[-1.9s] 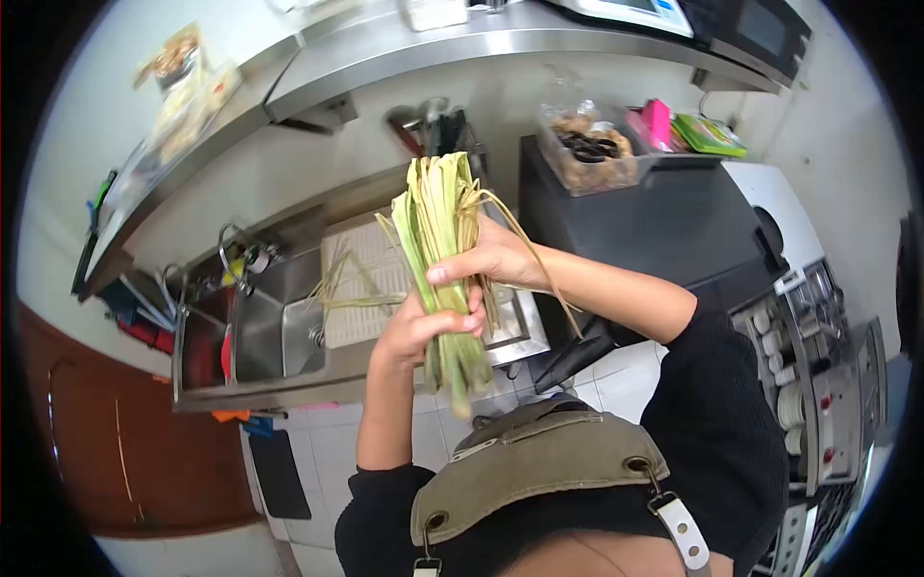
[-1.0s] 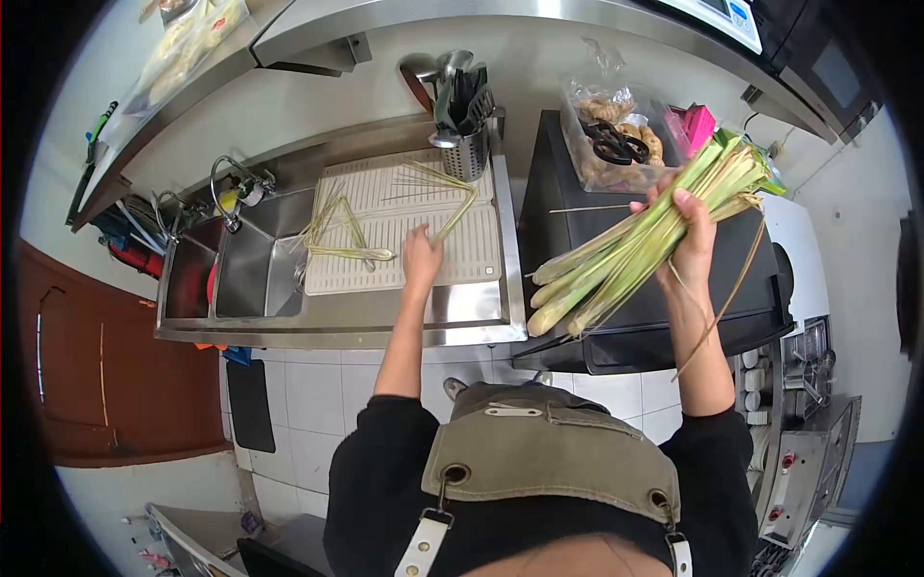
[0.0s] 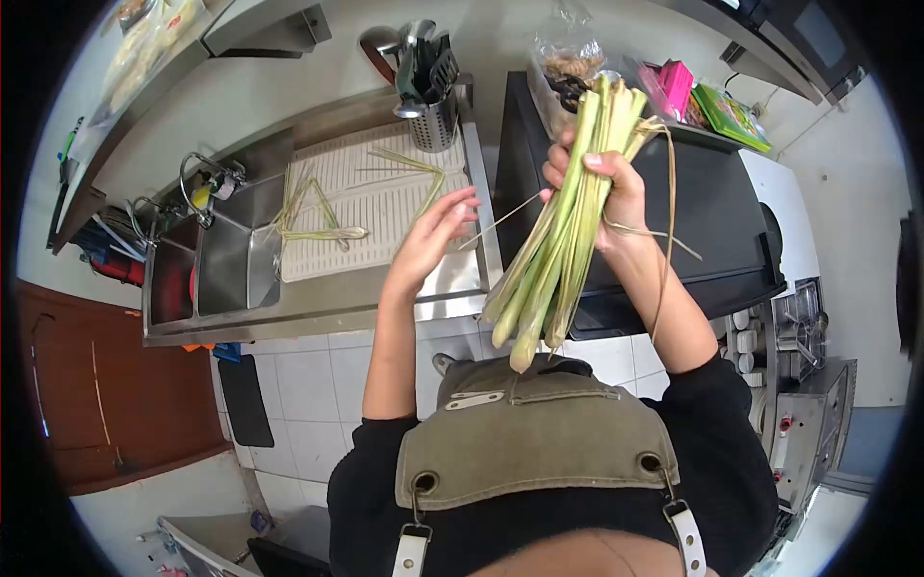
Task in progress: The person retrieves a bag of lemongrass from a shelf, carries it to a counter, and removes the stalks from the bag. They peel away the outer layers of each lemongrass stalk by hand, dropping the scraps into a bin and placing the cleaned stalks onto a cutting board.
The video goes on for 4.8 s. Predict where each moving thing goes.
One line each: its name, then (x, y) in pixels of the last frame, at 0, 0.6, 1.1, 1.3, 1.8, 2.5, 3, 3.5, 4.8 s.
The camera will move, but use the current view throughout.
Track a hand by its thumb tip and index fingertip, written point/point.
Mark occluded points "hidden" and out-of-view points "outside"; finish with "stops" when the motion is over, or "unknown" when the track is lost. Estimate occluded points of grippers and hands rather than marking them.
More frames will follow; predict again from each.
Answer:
bundle of lemongrass stalks: (573, 219) (553, 250) (544, 244) (550, 237) (504, 217) (711, 156) (655, 71) (620, 69) (626, 63)
left hand: (464, 210)/(468, 197) (556, 238)/(578, 243) (522, 209)/(574, 220) (547, 223)/(578, 229) (530, 236)/(543, 190) (737, 202)/(705, 161) (652, 146)/(652, 120) (639, 139)/(656, 116) (360, 328)/(354, 314)
right hand: (591, 155)/(562, 136) (547, 149)/(535, 164) (544, 161)/(535, 178) (547, 156)/(538, 169) (629, 162)/(615, 147) (685, 115)/(683, 113) (630, 27)/(636, 36) (601, 36)/(611, 43) (688, 277)/(673, 253)

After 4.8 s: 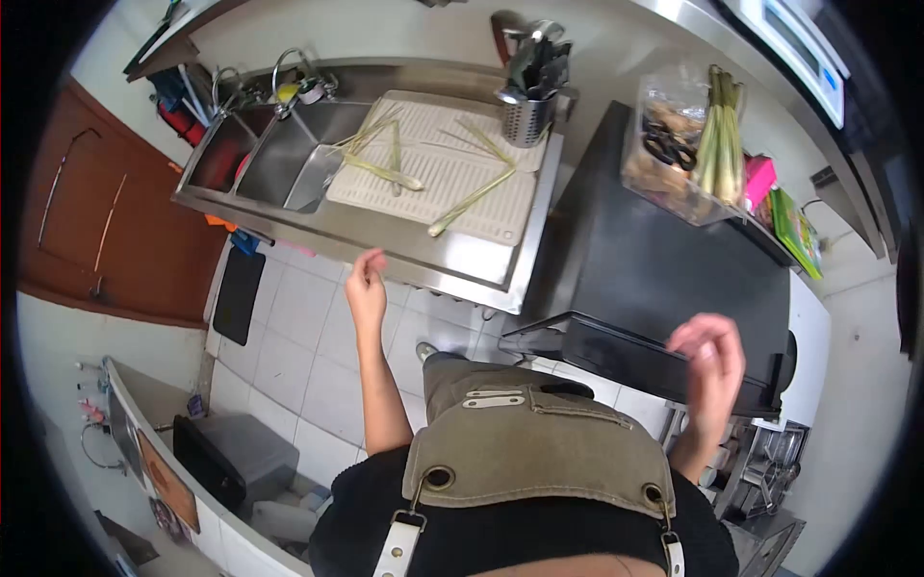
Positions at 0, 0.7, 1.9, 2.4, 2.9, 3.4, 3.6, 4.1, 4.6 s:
long bent lemongrass stalk: (481, 192) (487, 188) (153, 265) (151, 328) (176, 311) (158, 341) (148, 365) (141, 379) (137, 370)
grey trash bin with black liner: (235, 459) (235, 459) (235, 459) (235, 459) (218, 445) (217, 440) (208, 441) stops
left hand: (377, 264)/(378, 250) (290, 302)/(283, 287) (161, 326)/(165, 324) (184, 393)/(184, 390) (234, 471)/(236, 462) (241, 447)/(241, 438) (207, 424)/(214, 420) (158, 412)/(160, 412) (154, 405)/(155, 404)
right hand: (698, 343)/(693, 314) (445, 213)/(460, 224) (163, 310)/(167, 311) (164, 362)/(167, 361) (179, 352)/(182, 348) (165, 379)/(169, 374) (161, 396)/(164, 391) (158, 409)/(160, 408) (152, 399)/(154, 399)

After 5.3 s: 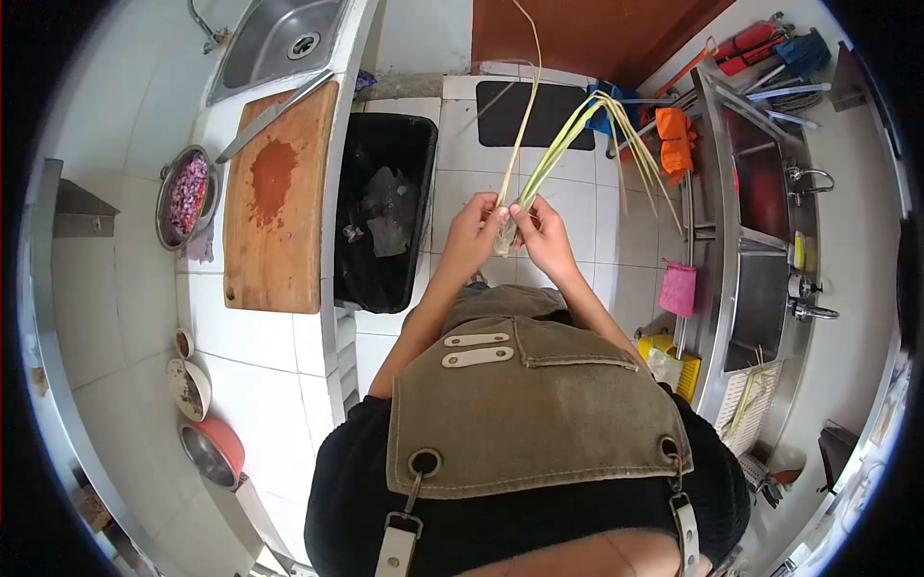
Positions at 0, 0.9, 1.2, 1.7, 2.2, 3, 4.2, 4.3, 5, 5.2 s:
long bent lemongrass stalk: (559, 149) (693, 275) (740, 261) (641, 196) (528, 160) (562, 173) (528, 160) (497, 159) (514, 171) (536, 197)
dry outer lemongrass leaf: hidden (398, 224) (429, 180) (384, 194) (365, 238) hidden hidden hidden hidden hidden
left hand: (499, 207)/(503, 205) (434, 215)/(434, 214) (443, 200)/(452, 195) (394, 226)/(392, 221) (483, 203)/(487, 197) (487, 200)/(490, 194) (461, 212)/(460, 203) (479, 218)/(479, 207) (421, 209)/(421, 208) (417, 204)/(417, 202)
right hand: (514, 211)/(510, 214) (644, 239)/(636, 231) (709, 235)/(699, 225) (592, 219)/(593, 208) (516, 240)/(518, 230) (540, 205)/(525, 218) (518, 201)/(504, 196) (498, 204)/(487, 196) (467, 209)/(470, 200) (472, 220)/(475, 214)

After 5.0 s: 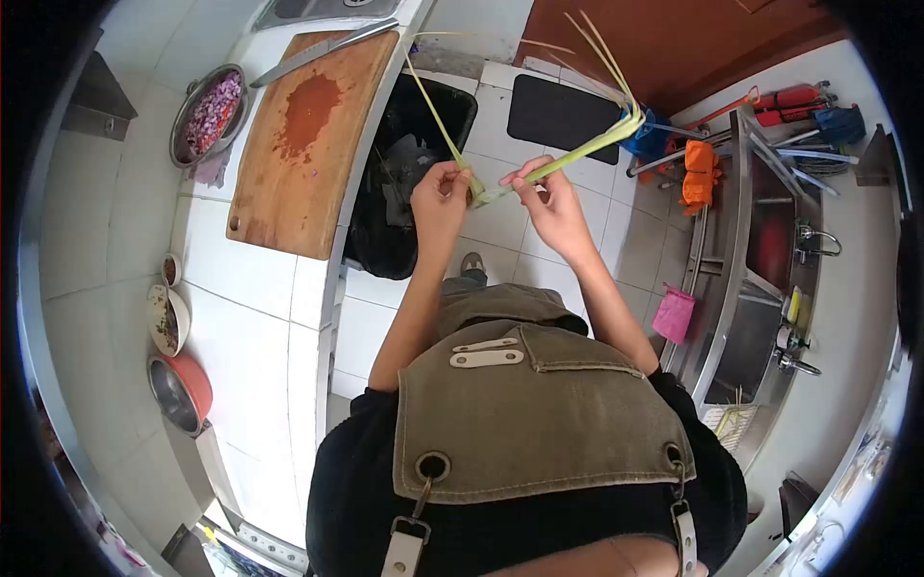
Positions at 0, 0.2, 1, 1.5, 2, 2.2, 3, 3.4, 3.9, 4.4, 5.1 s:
long bent lemongrass stalk: (570, 157) (584, 188) (615, 186) (529, 184) (473, 224) (454, 235) (437, 257) (452, 267) (441, 258) (433, 281) (435, 307)
left hand: (467, 174)/(466, 173) (460, 168)/(459, 167) (484, 175)/(488, 165) (472, 154)/(472, 155) (463, 180)/(457, 178) (450, 204)/(433, 194) (405, 233)/(394, 231) (412, 260)/(400, 263) (409, 257)/(400, 261) (392, 266)/(388, 268) (389, 271)/(396, 268)
right hand: (519, 182)/(523, 174) (521, 194)/(525, 190) (585, 174)/(586, 168) (523, 193)/(511, 188) (466, 177)/(470, 167) (438, 185)/(441, 178) (389, 223)/(375, 207) (392, 255)/(372, 248) (386, 248)/(379, 244) (372, 257)/(378, 249) (387, 252)/(388, 243)

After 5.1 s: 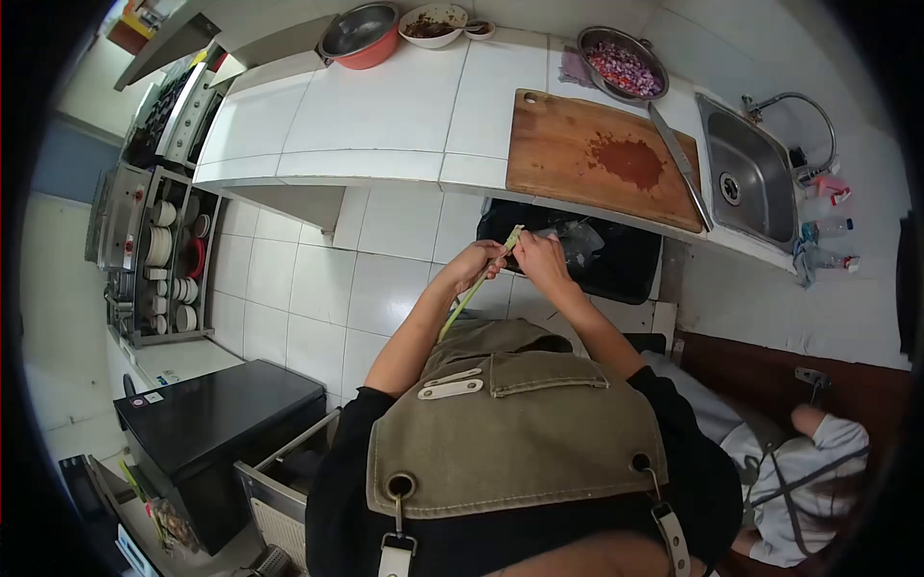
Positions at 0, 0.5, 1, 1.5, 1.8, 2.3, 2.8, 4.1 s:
long bent lemongrass stalk: (472, 291) (438, 272) (489, 266) (512, 271) (528, 275) (545, 281) (531, 283) (538, 231)
left hand: (503, 248)/(506, 254) (462, 242)/(475, 251) (511, 225)/(528, 232) (541, 228)/(553, 239) (562, 235)/(572, 246) (578, 237)/(585, 244) (578, 236)/(582, 249) (559, 177)/(581, 175)
right hand: (517, 245)/(525, 244) (602, 243)/(603, 250) (547, 235)/(543, 227) (562, 219)/(568, 201) (582, 226)/(589, 207) (604, 223)/(607, 204) (610, 230)/(608, 209) (609, 235)/(619, 224)

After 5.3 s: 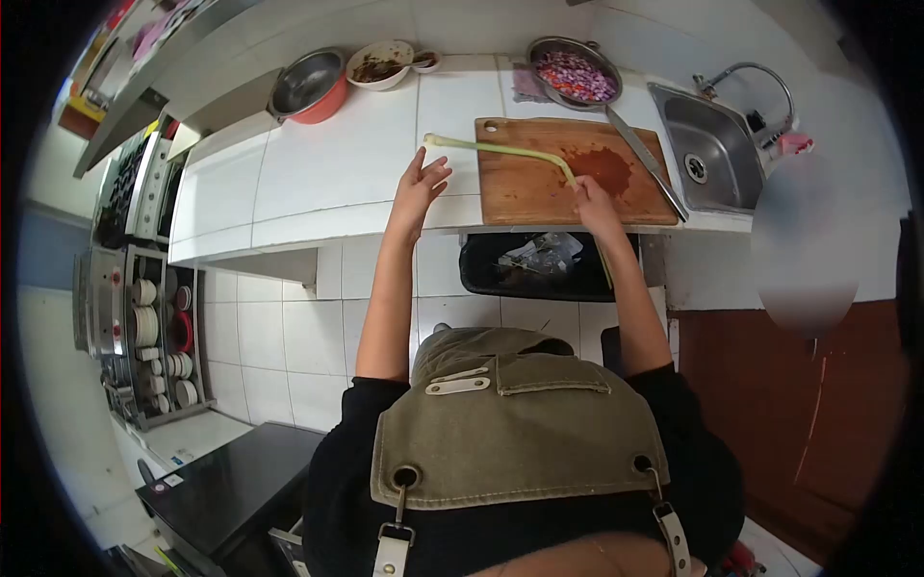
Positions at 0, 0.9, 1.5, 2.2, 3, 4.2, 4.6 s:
long bent lemongrass stalk: (520, 151) (511, 131) stops
lemongrass stalk with thick pale bulb: hidden outside outside outside (221, 410) (538, 292) (482, 297)
lemongrass stalk with greyish bulb: hidden hidden hidden outside (162, 462) (388, 179) (388, 179)
left hand: (439, 168)/(422, 151) (292, 452)/(288, 448) outside outside (227, 407)/(220, 397) (389, 163)/(384, 143) (526, 317)/(526, 311)
right hand: (575, 187)/(569, 189) (368, 243)/(356, 232) (295, 312)/(283, 308) (304, 363)/(298, 365) (232, 369)/(235, 365) (606, 298)/(600, 295) (553, 311)/(547, 304)

